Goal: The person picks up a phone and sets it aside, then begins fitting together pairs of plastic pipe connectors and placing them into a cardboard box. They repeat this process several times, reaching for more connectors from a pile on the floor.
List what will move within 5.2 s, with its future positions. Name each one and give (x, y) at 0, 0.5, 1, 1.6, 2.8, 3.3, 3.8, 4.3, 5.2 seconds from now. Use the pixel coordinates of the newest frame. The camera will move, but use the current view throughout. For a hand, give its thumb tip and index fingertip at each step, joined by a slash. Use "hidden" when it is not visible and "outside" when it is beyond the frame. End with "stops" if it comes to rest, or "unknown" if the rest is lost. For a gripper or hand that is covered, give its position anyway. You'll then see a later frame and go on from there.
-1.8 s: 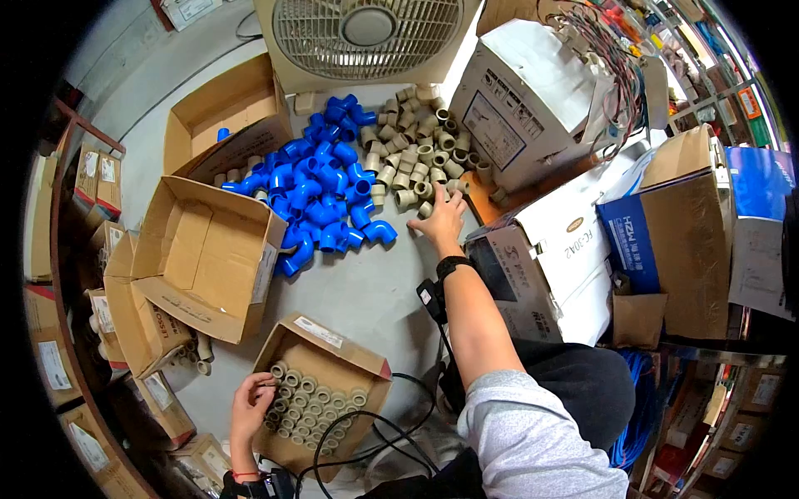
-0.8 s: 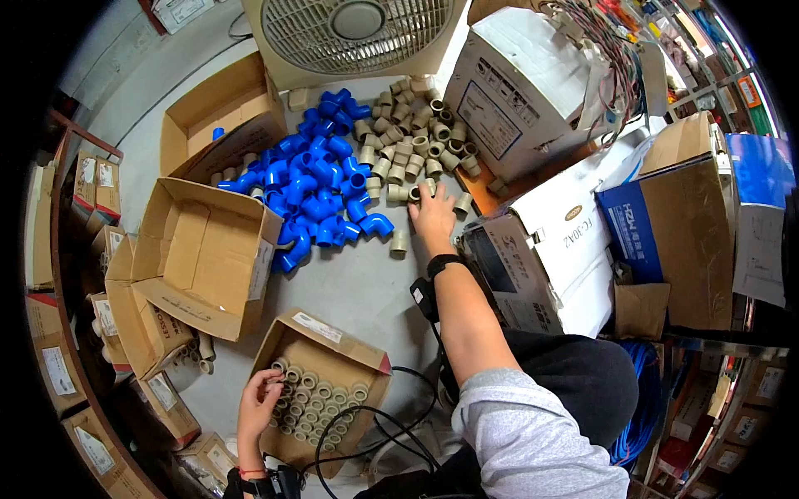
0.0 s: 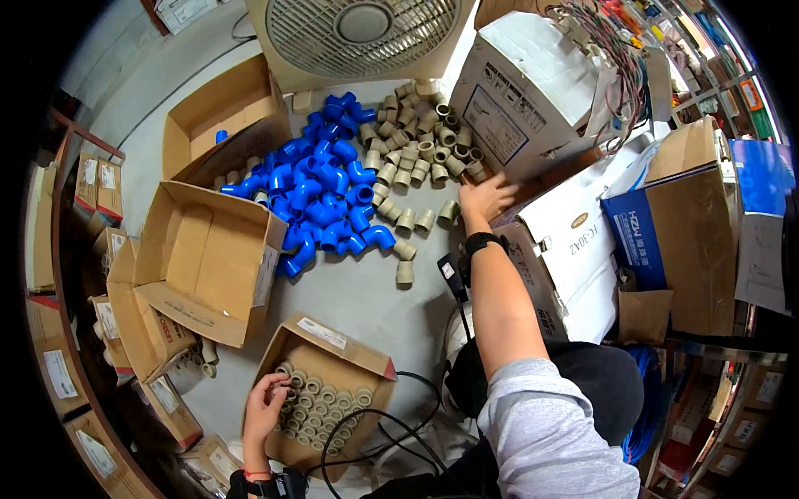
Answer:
pile of beige pipe connectors: (417, 141) (417, 141) (417, 141) (417, 141) (417, 141) (417, 141) (417, 141) (404, 140) (427, 191)
left hand: (285, 390)/(286, 377) (274, 397)/(276, 385) (270, 412)/(270, 401) (268, 416)/(266, 404) (265, 436)/(261, 423) (273, 400)/(274, 377) (319, 99)/(312, 103) (365, 119)/(359, 114) (409, 187)/(406, 165)
right hand: (472, 187)/(503, 174) (471, 193)/(496, 185) (462, 202)/(485, 184) (448, 204)/(459, 184) (412, 232)/(410, 214) (426, 203)/(417, 186) (451, 73)/(454, 62) (425, 107)/(439, 86) (413, 123)/(414, 120)

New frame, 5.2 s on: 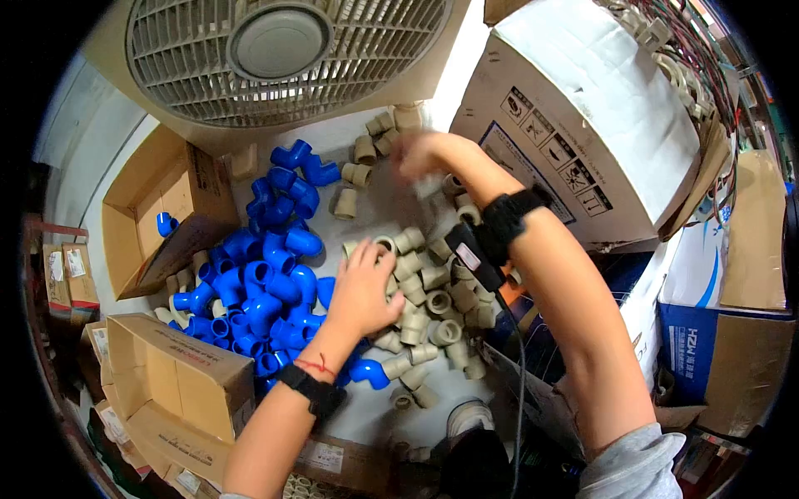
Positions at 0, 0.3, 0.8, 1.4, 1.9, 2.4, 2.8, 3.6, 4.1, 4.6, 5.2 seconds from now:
beige plastic pipe connector: hidden hidden hidden hidden hidden hidden hidden hidden (359, 301) outside hidden
pile of beige pipe connectors: (424, 284) (435, 340) (429, 342) (436, 353) (429, 351) (431, 363) (432, 368) (425, 369) (417, 382) stops
blue plastic elbow fitting: (368, 372) (381, 422) (374, 427) stops
left hand: (398, 294)/(390, 260) (412, 385)/(413, 362) (352, 270)/(348, 240) (387, 387)/(388, 381) (383, 297)/(377, 268) (398, 421)/(399, 402) (399, 364)/(387, 354) (400, 288)/(412, 266) (363, 304)/(351, 292) outside unknown
right hand: (395, 190)/(396, 177) (352, 161)/(363, 134) (445, 188)/(436, 171) (459, 276)/(442, 263) (458, 250)/(435, 212) (404, 298)/(398, 300) (430, 306)/(436, 310) (495, 268)/(509, 262) (429, 239)/(444, 239) unknown

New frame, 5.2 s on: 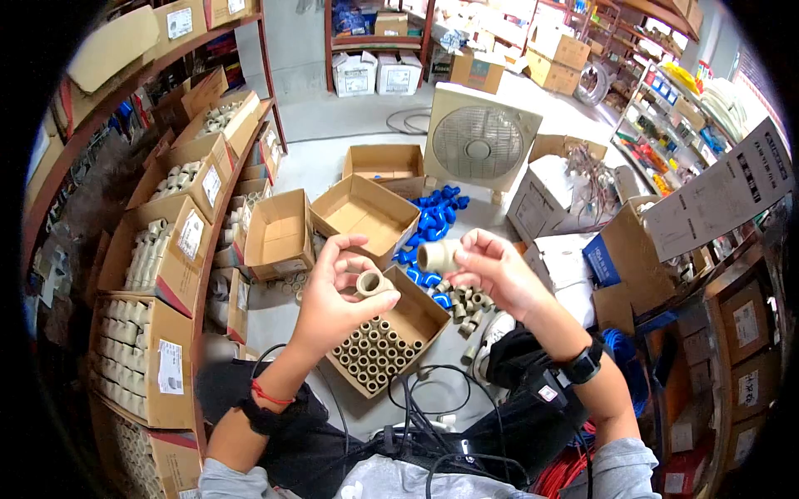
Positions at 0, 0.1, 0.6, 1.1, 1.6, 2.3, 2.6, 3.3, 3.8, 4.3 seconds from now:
beige plastic pipe connector: (372, 284) (373, 279) (388, 300) (377, 299) (373, 305) (372, 308) (374, 309) (373, 307) (375, 311) hidden
beige plastic pipe connector: (439, 256) (439, 261) (420, 289) (410, 291) (403, 292) (402, 290) (403, 292) stops
left hand: (395, 297)/(368, 248) (394, 292)/(372, 258) (414, 317)/(394, 256) (411, 317)/(388, 267) (406, 320)/(389, 285) (402, 323)/(389, 285) (404, 321)/(391, 289) stops
right hand: (460, 255)/(460, 251) (458, 261)/(456, 242) (436, 303)/(431, 278) (429, 302)/(419, 279) (420, 302)/(413, 275) stops

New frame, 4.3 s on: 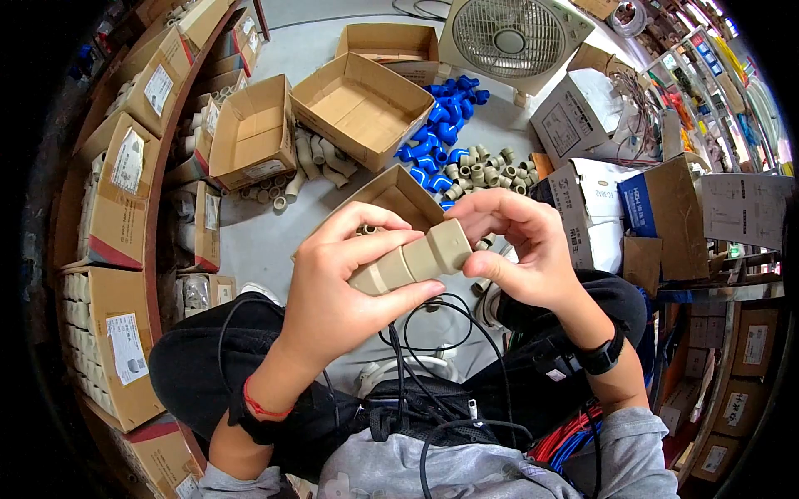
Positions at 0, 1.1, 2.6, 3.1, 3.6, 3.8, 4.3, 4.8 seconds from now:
beige plastic pipe connector: hidden (380, 273) (390, 276) (387, 269) (382, 276) (382, 278) (379, 277) (365, 222)
beige plastic pipe connector: (437, 251) (438, 254) (444, 259) (453, 250) (445, 258) (444, 260) (440, 259) (470, 234)
right hand: (459, 269)/(455, 215) (466, 283)/(457, 218) (460, 251)/(461, 237) (473, 276)/(463, 221) (466, 280)/(456, 227) (461, 286)/(455, 230) (458, 289)/(450, 228) (465, 270)/(462, 200)

